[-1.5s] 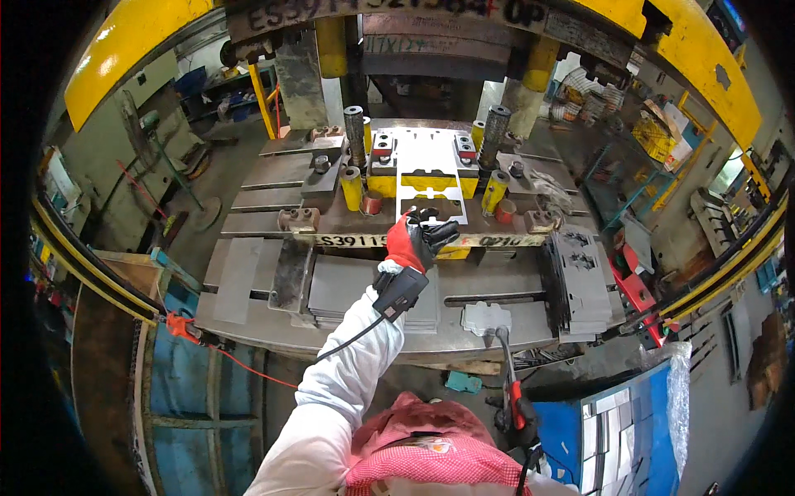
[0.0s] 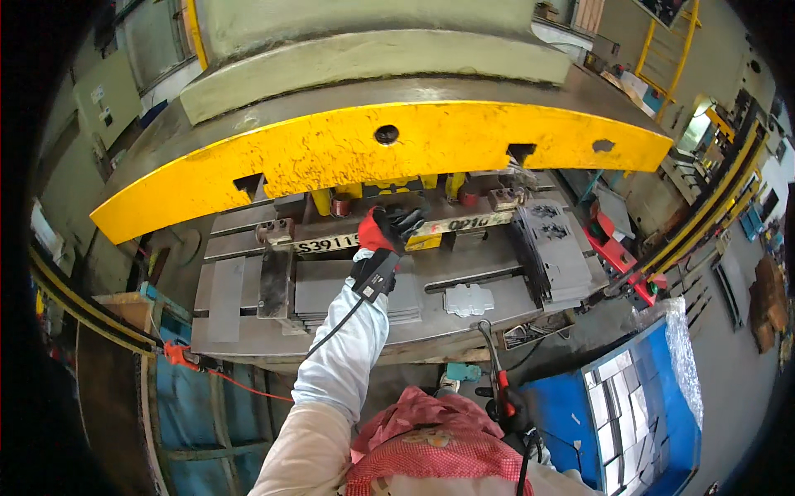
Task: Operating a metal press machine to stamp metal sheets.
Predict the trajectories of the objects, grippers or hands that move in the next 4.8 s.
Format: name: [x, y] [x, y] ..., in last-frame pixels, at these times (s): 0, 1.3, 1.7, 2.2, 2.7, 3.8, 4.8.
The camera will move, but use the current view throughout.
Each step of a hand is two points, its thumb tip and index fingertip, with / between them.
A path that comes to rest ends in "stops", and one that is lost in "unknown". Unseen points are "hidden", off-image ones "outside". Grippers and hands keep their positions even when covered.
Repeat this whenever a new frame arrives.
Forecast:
red-handled magnetic pickup tool: [497, 370] [507, 257] [502, 324] [441, 286] [463, 312] [462, 242] [465, 241]
rectangular metal sheet: [393, 193] [375, 197] [164, 379] hidden hidden hidden hidden
rectangular metal sheet: [325, 288] [325, 288] [325, 288] [325, 288] [361, 296] [391, 173] [389, 175]
small stamped metal plate: hidden [442, 207] [464, 298] stops
left hand: [381, 207]/[400, 206] [373, 258]/[362, 239] [195, 427]/[193, 406] [184, 416]/[184, 405] [388, 338]/[385, 327] [373, 209]/[390, 210] [379, 205]/[396, 204]
right hand: [508, 393]/[493, 383] [527, 286]/[508, 265] [518, 345]/[510, 331] [469, 300]/[454, 289] [497, 344]/[481, 318] [494, 268]/[473, 255] [498, 260]/[477, 251]

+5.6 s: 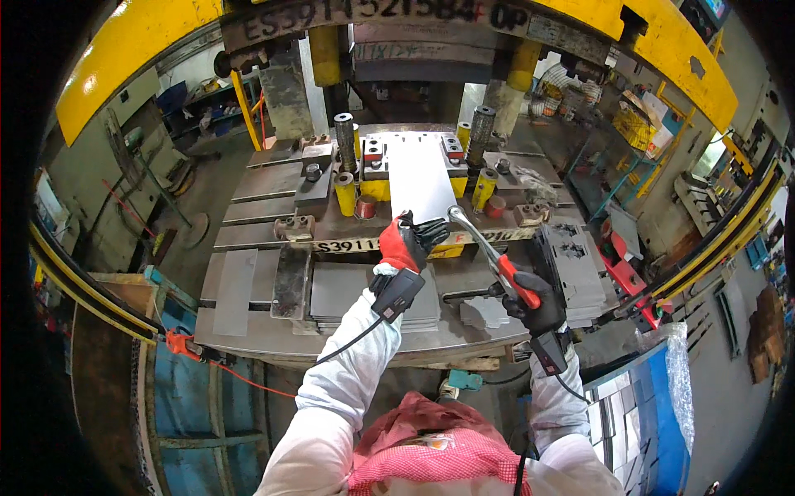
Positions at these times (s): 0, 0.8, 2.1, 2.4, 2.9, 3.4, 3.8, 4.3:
red-handled magnetic pickup tool: [493, 254] [491, 257] [529, 310] [518, 343] [519, 344] [504, 349] [497, 364] [500, 365]
rectangular metal sheet: [420, 177] [419, 186] [413, 184] [418, 169] [413, 162] stops
small stamped metal plate: hidden hidden [481, 262] [484, 311] stops
left hand: [406, 210]/[423, 210] [401, 209]/[422, 210] [394, 217]/[412, 218] [400, 199]/[415, 199] [395, 184]/[414, 184] [263, 331]/[234, 324] [287, 361]/[273, 332] [286, 360]/[272, 332]
right hand: [524, 276]/[500, 265] [518, 276]/[497, 264] [543, 340]/[532, 317] [530, 366]/[522, 354] [534, 368]/[523, 356] [520, 378]/[507, 365] [512, 393]/[499, 381] [512, 393]/[501, 380]

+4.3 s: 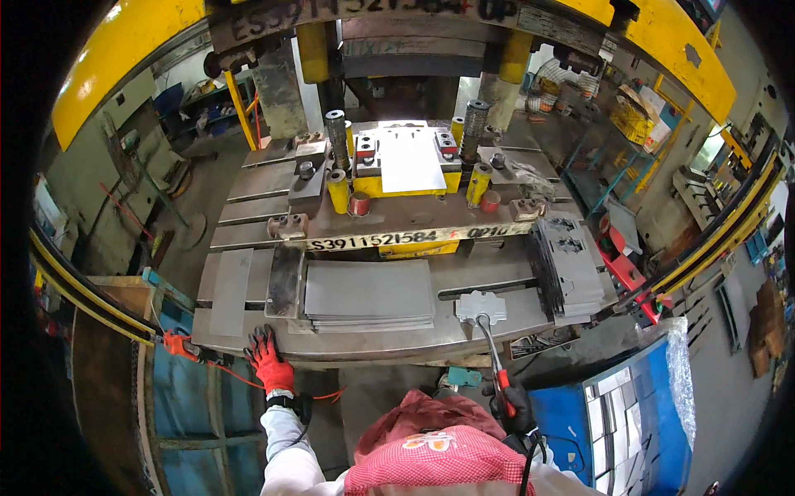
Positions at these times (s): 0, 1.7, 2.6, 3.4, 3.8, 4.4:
red-handled magnetic pickup tool: [497, 362] [453, 156] [539, 316] [482, 259] [454, 187] [471, 185]
rectangular metal sheet: [410, 157] [410, 157] [407, 183] [429, 232] [413, 172] [411, 174]
left hand: [282, 360]/[268, 331] [345, 303]/[324, 283] [364, 221]/[363, 213] [334, 178]/[363, 179] [399, 224]/[419, 218] [426, 221]/[426, 213]
right hand: [509, 390]/[498, 377] [466, 157]/[454, 156] [546, 352]/[541, 324] [507, 295]/[487, 277] [469, 200]/[459, 204] [492, 202]/[476, 206]

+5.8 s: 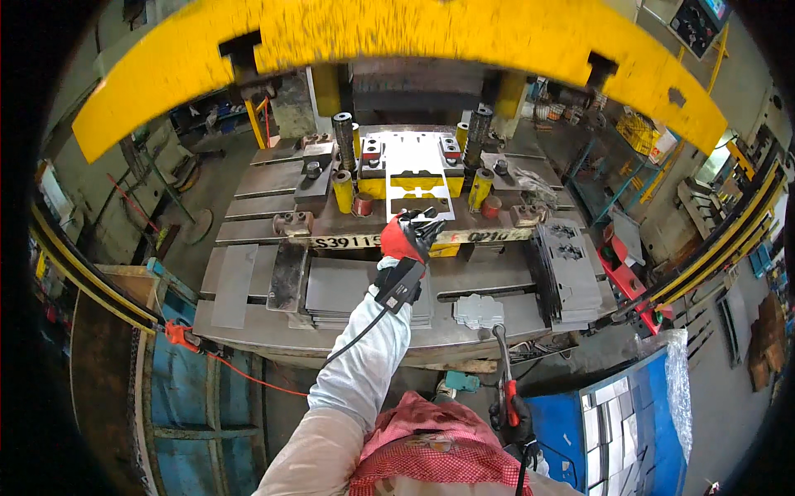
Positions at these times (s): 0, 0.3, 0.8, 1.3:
red-handled magnetic pickup tool: [507, 372] [505, 373] [500, 359] [448, 168]
rectangular metal sheet: [416, 175] [413, 195] [410, 174] [416, 178]
left hand: [408, 211]/[420, 207] [424, 220]/[420, 217] [425, 221]/[424, 216] [400, 213]/[412, 209]
right hand: [517, 398]/[500, 399] [516, 400]/[493, 409] [513, 388]/[494, 385] [462, 177]/[447, 183]

